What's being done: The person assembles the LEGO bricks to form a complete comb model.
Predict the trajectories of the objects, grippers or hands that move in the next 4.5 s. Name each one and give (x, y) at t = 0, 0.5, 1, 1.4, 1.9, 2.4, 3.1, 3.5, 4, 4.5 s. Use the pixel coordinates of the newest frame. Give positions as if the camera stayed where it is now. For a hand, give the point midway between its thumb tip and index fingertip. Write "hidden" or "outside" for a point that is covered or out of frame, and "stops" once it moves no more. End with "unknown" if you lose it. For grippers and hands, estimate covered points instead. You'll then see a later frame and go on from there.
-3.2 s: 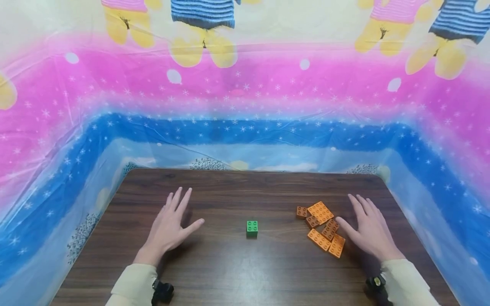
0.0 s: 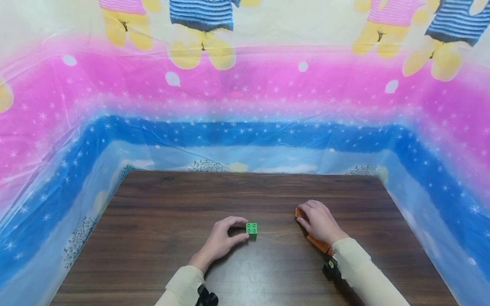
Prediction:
brown 2x2 LEGO brick: (299, 212) (298, 211) (294, 211) (288, 212) (283, 213) (274, 218) (265, 222) (261, 222) (256, 224) (253, 225)
right hand: (290, 210) (289, 208) (284, 208) (279, 209) (276, 210) (267, 215) (257, 220) (253, 219) (249, 221) (246, 222)

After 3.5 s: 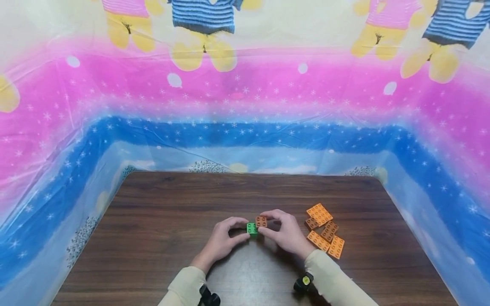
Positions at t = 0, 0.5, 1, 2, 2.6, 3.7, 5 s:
right hand: (254, 219) (249, 220) (247, 222) (246, 222) (248, 221) (252, 220) (303, 234)

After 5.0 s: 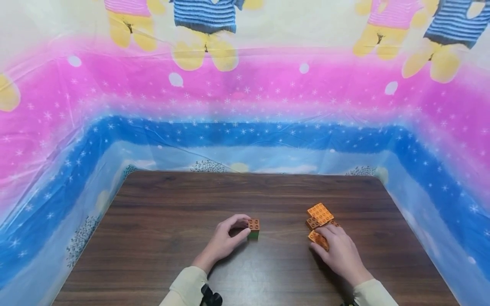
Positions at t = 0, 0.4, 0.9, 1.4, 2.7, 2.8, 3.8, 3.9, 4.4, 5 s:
orange 2x4 LEGO plate: (318, 240) (318, 240) (315, 238) (313, 240) (303, 231) (302, 231) (280, 223) (278, 222) (271, 220) (262, 224)
right hand: (304, 234) (307, 235) (308, 236) (305, 236) (294, 227) (293, 226) (273, 219) (271, 219) (263, 216) (255, 220)

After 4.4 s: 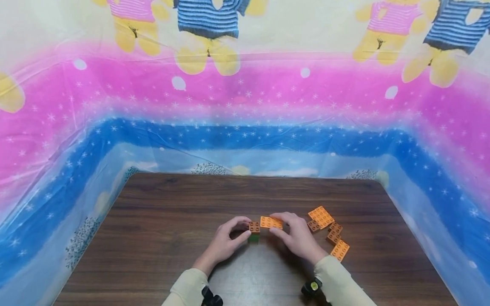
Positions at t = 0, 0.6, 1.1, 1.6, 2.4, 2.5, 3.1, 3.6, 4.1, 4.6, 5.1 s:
orange 2x4 LEGO plate: (272, 223) (262, 226) stops
right hand: (264, 219) (256, 222) (253, 223) (253, 223) (253, 223) (253, 223) (253, 223) (252, 223) (252, 223) (252, 223) (261, 220)

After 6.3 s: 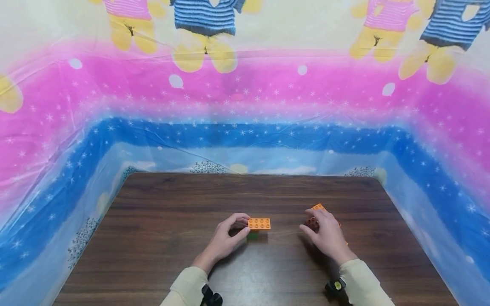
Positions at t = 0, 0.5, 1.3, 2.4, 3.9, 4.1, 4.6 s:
brown 2x2 LEGO brick: (312, 223) (312, 223) (310, 224) (306, 226) (304, 221) (300, 220) (294, 217)
right hand: (296, 216) (303, 217) (304, 223) (299, 223) (297, 217) (293, 217) (287, 215)

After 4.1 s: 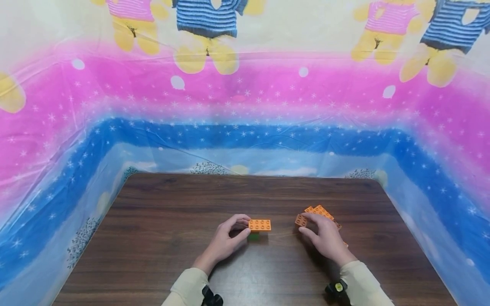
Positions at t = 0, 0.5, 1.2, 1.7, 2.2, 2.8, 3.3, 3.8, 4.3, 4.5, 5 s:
brown 2x2 LEGO brick: (301, 221) (295, 218) (283, 216) (275, 217) (266, 218) (258, 221) stops
right hand: (294, 218) (288, 217) (277, 214) (270, 215) (261, 216) (253, 218) stops

